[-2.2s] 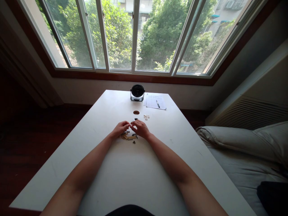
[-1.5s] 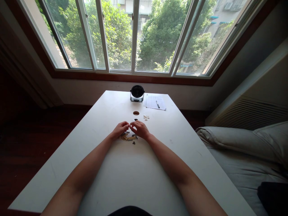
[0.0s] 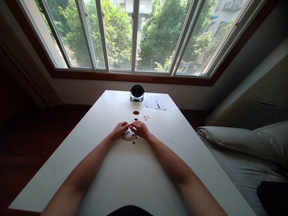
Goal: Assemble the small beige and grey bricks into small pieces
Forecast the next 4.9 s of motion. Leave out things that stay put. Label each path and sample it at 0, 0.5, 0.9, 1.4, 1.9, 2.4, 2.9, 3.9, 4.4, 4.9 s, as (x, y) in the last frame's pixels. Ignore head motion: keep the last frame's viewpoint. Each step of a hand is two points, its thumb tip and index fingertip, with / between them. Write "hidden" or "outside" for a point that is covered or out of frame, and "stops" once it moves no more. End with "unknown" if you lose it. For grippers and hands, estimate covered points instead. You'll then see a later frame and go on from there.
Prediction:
small cream brick piece: (129, 125) (129, 125) (130, 125) (130, 124) (148, 119) (149, 119) hidden hidden hidden hidden
left hand: (130, 125)/(129, 129) (131, 126)/(129, 127) (131, 126)/(129, 127) (130, 125)/(129, 127) (126, 122)/(125, 124) (127, 123)/(126, 124) (127, 123)/(127, 125) (126, 123)/(126, 125) (127, 124)/(126, 125) (123, 121)/(123, 122)
right hand: (130, 128)/(131, 127) (131, 128)/(131, 127) (131, 127)/(131, 127) (132, 127)/(131, 127) (149, 118)/(150, 119) (150, 119)/(151, 120) (143, 120)/(143, 121) (129, 138)/(127, 136) (130, 137)/(128, 137) (126, 134)/(125, 133)

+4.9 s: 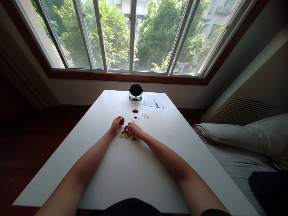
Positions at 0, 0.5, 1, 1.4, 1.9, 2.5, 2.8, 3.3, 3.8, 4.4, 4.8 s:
long beige brick: hidden hidden hidden hidden hidden hidden hidden hidden (141, 133) (138, 127) (136, 127)
long beige brick: hidden hidden hidden (135, 131) (133, 128) (135, 126) (138, 126) (138, 126) (136, 125) (139, 130) (139, 130)
left hand: (123, 118)/(123, 120) (124, 118)/(124, 120) (129, 123)/(129, 124) (132, 133)/(133, 131) (131, 130)/(130, 129) (132, 126)/(131, 126) (134, 127)/(134, 126) (133, 128)/(134, 128) (132, 126)/(132, 126) (131, 123)/(134, 123) (131, 126)/(133, 125)
right hand: (127, 132)/(125, 131) (129, 132)/(130, 131) (134, 133)/(133, 132) (138, 136)/(138, 133) (137, 133)/(137, 133) (136, 133)/(135, 133) (139, 136)/(140, 134) (137, 139)/(135, 137) (144, 136)/(144, 134) (140, 129)/(140, 127) (137, 131)/(138, 130)

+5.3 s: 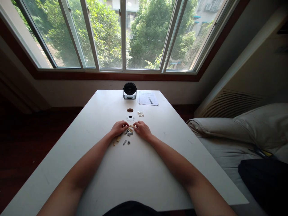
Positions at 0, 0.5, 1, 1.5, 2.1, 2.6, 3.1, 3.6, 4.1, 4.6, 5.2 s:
long beige brick: (131, 127) (132, 126) (133, 125) (131, 123) (132, 125) (132, 125) (132, 125) (138, 124) (149, 121) (147, 115) (147, 112)
right hand: (135, 128)/(134, 126) (136, 127)/(135, 128) (136, 125)/(135, 126) (135, 127)/(133, 123) (135, 125)/(134, 125) (135, 125)/(133, 125) (135, 126)/(133, 123) (140, 124)/(139, 123) (150, 120)/(148, 119) (147, 118)/(147, 115) (138, 117)/(141, 111)

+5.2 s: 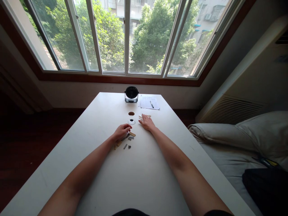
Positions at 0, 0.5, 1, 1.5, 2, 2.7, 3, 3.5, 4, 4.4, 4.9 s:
long beige brick: (133, 134) (133, 134) (133, 134) (133, 134) (133, 134) (133, 134) (132, 132) (131, 131) (132, 129) stops
right hand: (139, 120)/(143, 114) (136, 120)/(139, 114) (135, 118)/(138, 114) (146, 119)/(146, 117) (146, 120)/(145, 119) (136, 129)/(135, 130) (134, 132)/(133, 132) (133, 133)/(133, 132) (136, 128)/(134, 129) stops

